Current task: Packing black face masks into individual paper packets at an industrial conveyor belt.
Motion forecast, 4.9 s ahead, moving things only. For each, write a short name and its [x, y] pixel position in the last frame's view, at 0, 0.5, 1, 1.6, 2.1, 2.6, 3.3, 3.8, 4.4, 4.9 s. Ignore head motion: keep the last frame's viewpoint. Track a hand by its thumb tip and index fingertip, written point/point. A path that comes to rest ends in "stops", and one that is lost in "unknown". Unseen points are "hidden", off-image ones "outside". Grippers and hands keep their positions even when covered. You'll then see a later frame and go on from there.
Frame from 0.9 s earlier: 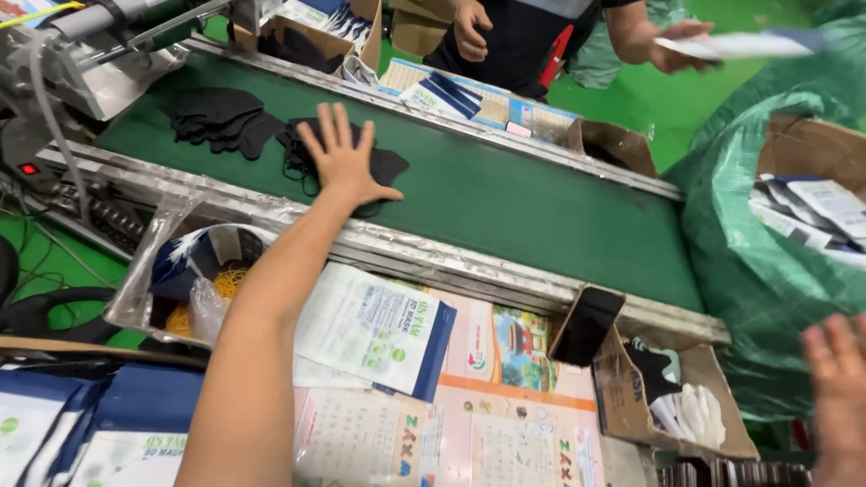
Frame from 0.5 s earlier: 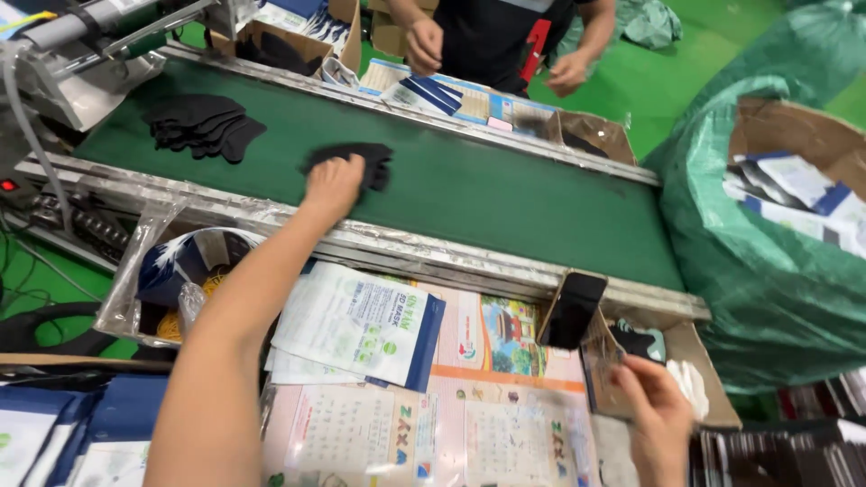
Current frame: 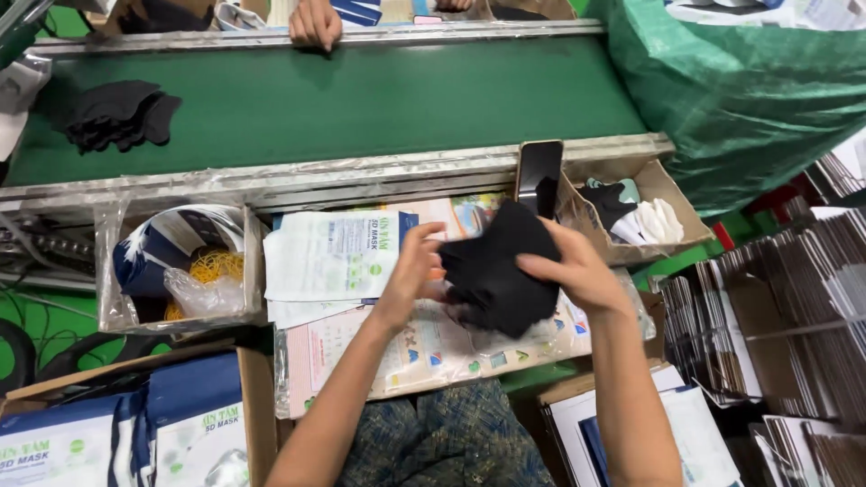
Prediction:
stack of black face masks: [498, 271] [500, 258] [491, 328] [505, 341] [520, 282] [497, 286] [534, 297] hidden hidden hidden
white and blue mask packet: [341, 256] [341, 256] [341, 256] [341, 256] [350, 258] [422, 289] [506, 316] [506, 294] [507, 290] [521, 182]
left hand: [442, 256]/[448, 234] [494, 310]/[494, 271] [492, 337]/[472, 281] [478, 343]/[501, 299] [423, 262]/[414, 256] [454, 278]/[454, 272] [504, 310]/[479, 214] [518, 298]/[517, 275] [524, 285]/[523, 276] [439, 245]/[424, 208]
right hand: [534, 265]/[522, 228] [522, 269]/[531, 245] [502, 337]/[502, 294] [489, 326]/[498, 270] [506, 296]/[513, 283] [485, 293]/[490, 276] [531, 321]/[527, 306] [531, 304]/[527, 288] [538, 288]/[541, 281] [613, 196]/[602, 197]

